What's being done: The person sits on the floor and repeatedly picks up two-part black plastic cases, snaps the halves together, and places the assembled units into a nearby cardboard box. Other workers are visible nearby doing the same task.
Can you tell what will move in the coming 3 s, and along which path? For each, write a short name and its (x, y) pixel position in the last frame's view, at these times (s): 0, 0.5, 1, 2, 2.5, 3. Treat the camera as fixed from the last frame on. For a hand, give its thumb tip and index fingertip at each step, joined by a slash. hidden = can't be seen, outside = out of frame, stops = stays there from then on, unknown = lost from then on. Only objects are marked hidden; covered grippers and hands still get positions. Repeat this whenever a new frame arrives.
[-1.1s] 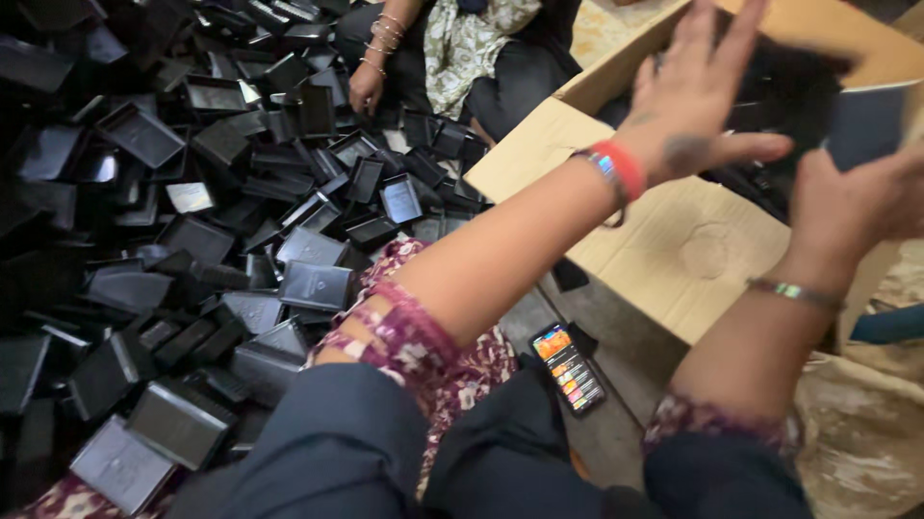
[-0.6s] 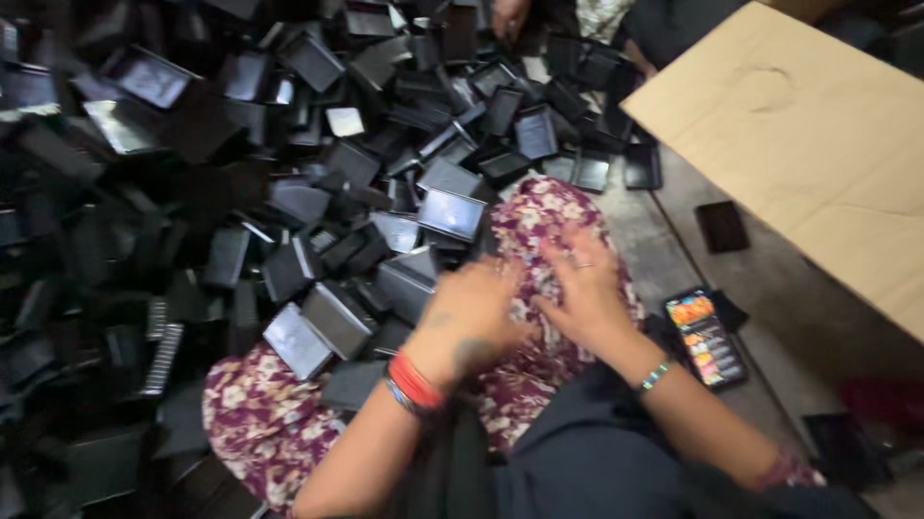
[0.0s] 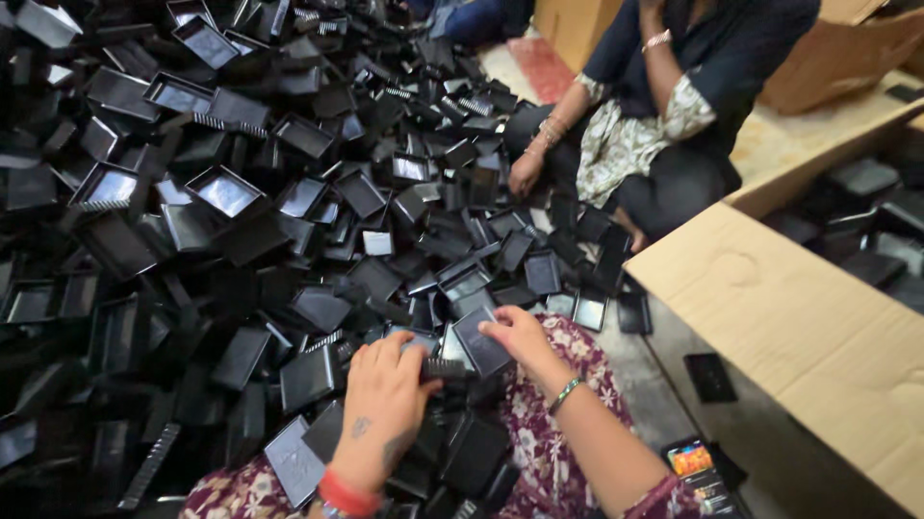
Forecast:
smartphone with lit screen: (700, 479) (700, 479) (700, 479) (689, 462) stops
black plastic case half: (482, 342) (487, 378) stops
left hand: (438, 391)/(423, 358) (470, 486)/(457, 416) (468, 489)/(468, 400) (473, 486)/(470, 397) stops
right hand: (471, 333)/(480, 322) (468, 373)/(489, 336) (600, 397)/(614, 373) (653, 477)/(695, 441) (653, 476)/(703, 438) (649, 474)/(698, 426)

